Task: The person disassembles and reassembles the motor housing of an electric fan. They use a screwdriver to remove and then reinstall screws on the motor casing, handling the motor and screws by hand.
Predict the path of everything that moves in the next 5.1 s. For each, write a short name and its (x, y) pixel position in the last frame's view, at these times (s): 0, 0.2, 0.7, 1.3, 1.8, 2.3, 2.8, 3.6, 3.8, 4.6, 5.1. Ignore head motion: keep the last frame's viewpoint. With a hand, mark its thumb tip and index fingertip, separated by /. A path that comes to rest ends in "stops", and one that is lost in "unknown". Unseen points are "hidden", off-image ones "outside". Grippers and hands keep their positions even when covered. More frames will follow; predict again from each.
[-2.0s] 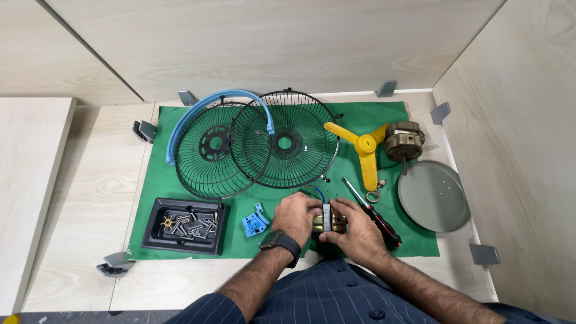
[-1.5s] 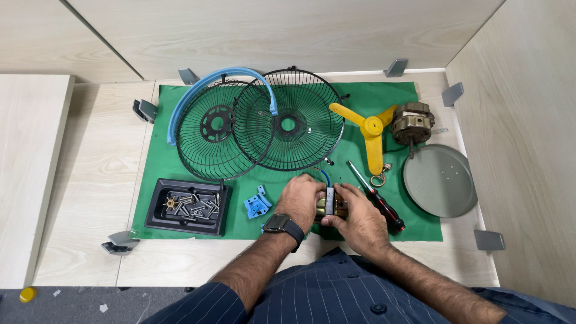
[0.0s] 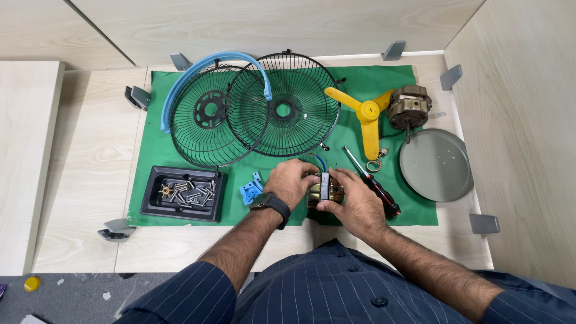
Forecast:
screwdriver with red and black handle: (373, 181) (373, 181) (373, 181) (373, 181) (373, 181) (373, 181) (373, 181) (373, 181) (373, 180) (363, 168) (337, 164)
left hand: (317, 180)/(315, 168) (316, 181)/(314, 163) (315, 183)/(315, 169) (316, 187)/(316, 168) (317, 188)/(313, 163) (317, 188)/(314, 165) (322, 196)/(315, 168) (328, 197)/(312, 169) stops
right hand: (318, 209)/(332, 171) (317, 210)/(333, 171) (317, 208)/(333, 170) (318, 210)/(333, 171) (318, 210)/(334, 172) (319, 208)/(335, 169) (319, 204)/(330, 169) (350, 176)/(362, 155) (368, 191)/(380, 169) (359, 169)/(358, 172) (330, 163)/(330, 167)

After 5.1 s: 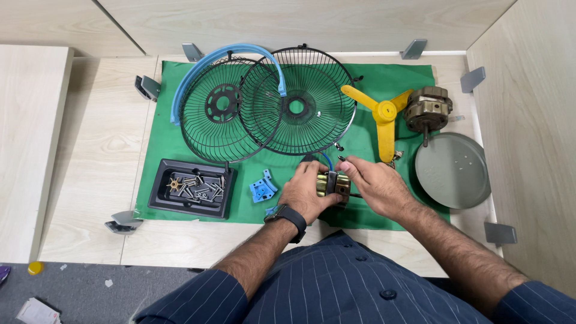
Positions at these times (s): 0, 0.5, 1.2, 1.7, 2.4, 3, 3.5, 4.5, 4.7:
screwdriver with red and black handle: (349, 164) (368, 174) (396, 188) (412, 200) (404, 171) (406, 170) (404, 174) (407, 176) (404, 181)
right hand: (342, 163)/(341, 167) (338, 170)/(334, 169) (328, 177)/(335, 175) (340, 180)/(342, 175) (341, 174)/(342, 174) (342, 174)/(342, 172) (340, 176)/(345, 172) (346, 173)/(344, 172) (341, 172)/(343, 172)

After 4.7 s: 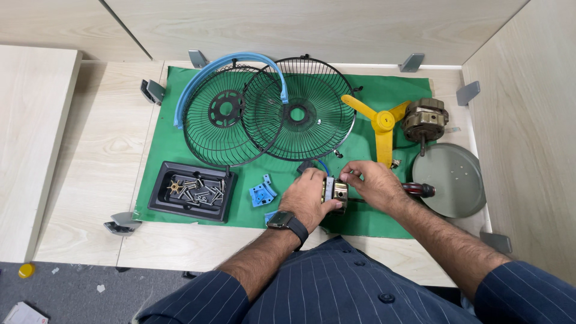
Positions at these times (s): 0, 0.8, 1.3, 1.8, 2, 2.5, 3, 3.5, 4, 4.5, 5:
screwdriver with red and black handle: (404, 188) (422, 168) (405, 177) (393, 177) (381, 190) (383, 186) stops
right hand: (342, 178)/(344, 178) (455, 143)/(431, 155) (396, 171)/(391, 172) (390, 194)/(388, 181) (389, 202)/(377, 187) (385, 193)/(372, 181) (389, 197)/(378, 182) (391, 194)/(393, 183) (391, 198)/(394, 186) (390, 196)/(390, 185) (394, 195)/(402, 187)

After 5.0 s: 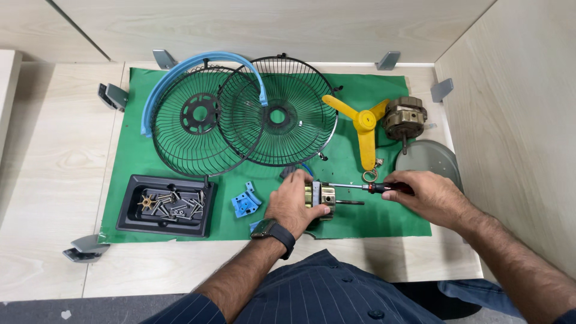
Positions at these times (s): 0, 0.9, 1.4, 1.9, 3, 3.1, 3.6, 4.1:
screwdriver with red and black handle: (371, 187) (375, 185) (373, 182) (375, 182) (376, 171) stops
right hand: (384, 197)/(390, 188) (402, 169)/(405, 187) (410, 176)/(405, 180) (423, 172)/(414, 172) (427, 164)/(423, 153) (424, 163)/(424, 153) (426, 162)/(430, 155) (424, 161)/(420, 175)

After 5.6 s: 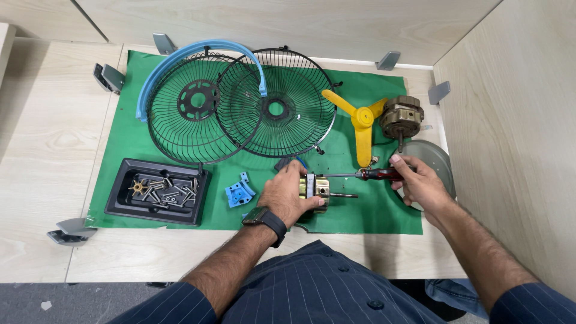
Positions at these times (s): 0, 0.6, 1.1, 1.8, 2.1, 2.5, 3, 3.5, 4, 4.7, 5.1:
screwdriver with red and black handle: (365, 175) (364, 174) (368, 170) (366, 166) (366, 165) (366, 159) (366, 166) (366, 168) (366, 165) (368, 174) (365, 175)
right hand: (395, 159)/(391, 163) (396, 158)/(391, 162) (404, 161)/(394, 150) (405, 153)/(406, 147) (407, 142)/(398, 154) (401, 150)/(404, 140) (396, 152)/(399, 165) (421, 153)/(399, 158) (404, 146)/(395, 155) (401, 162)/(392, 161) (383, 184)/(383, 171)

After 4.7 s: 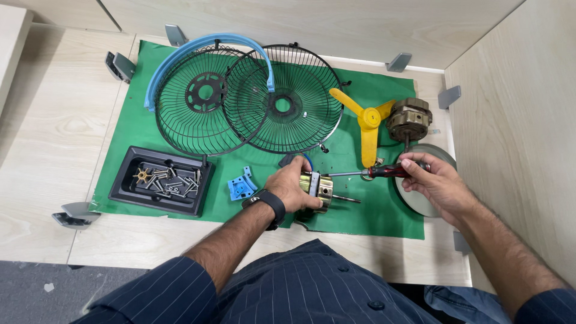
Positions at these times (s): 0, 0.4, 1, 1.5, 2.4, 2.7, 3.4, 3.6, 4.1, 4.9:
screwdriver with red and black handle: (373, 172) (370, 173) (372, 178) stops
right hand: (408, 162)/(400, 160) (389, 183)/(389, 170) (389, 192)/(392, 178) (384, 179)/(388, 185) (385, 172)/(396, 192) (384, 187)/(390, 181) (386, 196)/(389, 186) (387, 184)/(397, 178) (380, 179)/(382, 191) (387, 188)/(383, 174)

